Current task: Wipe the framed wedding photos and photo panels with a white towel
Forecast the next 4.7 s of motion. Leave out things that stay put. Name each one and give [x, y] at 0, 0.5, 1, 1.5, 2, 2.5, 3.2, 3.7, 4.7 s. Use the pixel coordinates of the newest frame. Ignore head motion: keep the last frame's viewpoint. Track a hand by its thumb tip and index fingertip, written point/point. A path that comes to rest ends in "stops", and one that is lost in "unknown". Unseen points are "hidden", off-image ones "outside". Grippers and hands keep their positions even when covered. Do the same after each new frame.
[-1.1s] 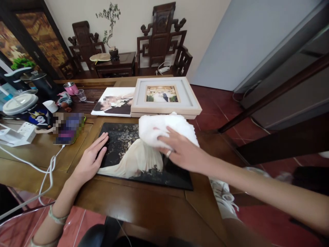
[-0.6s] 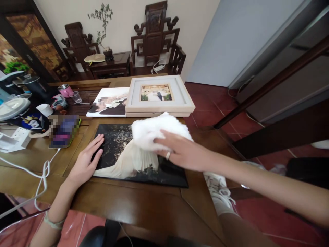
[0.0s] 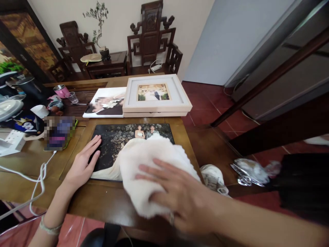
right hand: [161, 208]/[147, 201] [165, 201]/[155, 196] [145, 143]/[138, 142] [135, 201]/[120, 192] [123, 180]/[113, 173] [121, 145]/[114, 138] [126, 162]/[117, 154] [119, 200]/[109, 193] [153, 145]/[147, 146]

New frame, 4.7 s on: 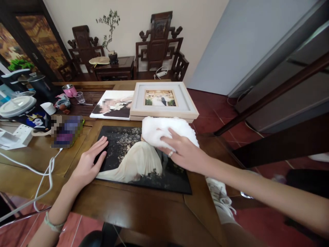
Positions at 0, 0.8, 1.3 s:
right hand: [162, 149]/[155, 149] [171, 165]/[160, 163] [160, 159]/[150, 156]

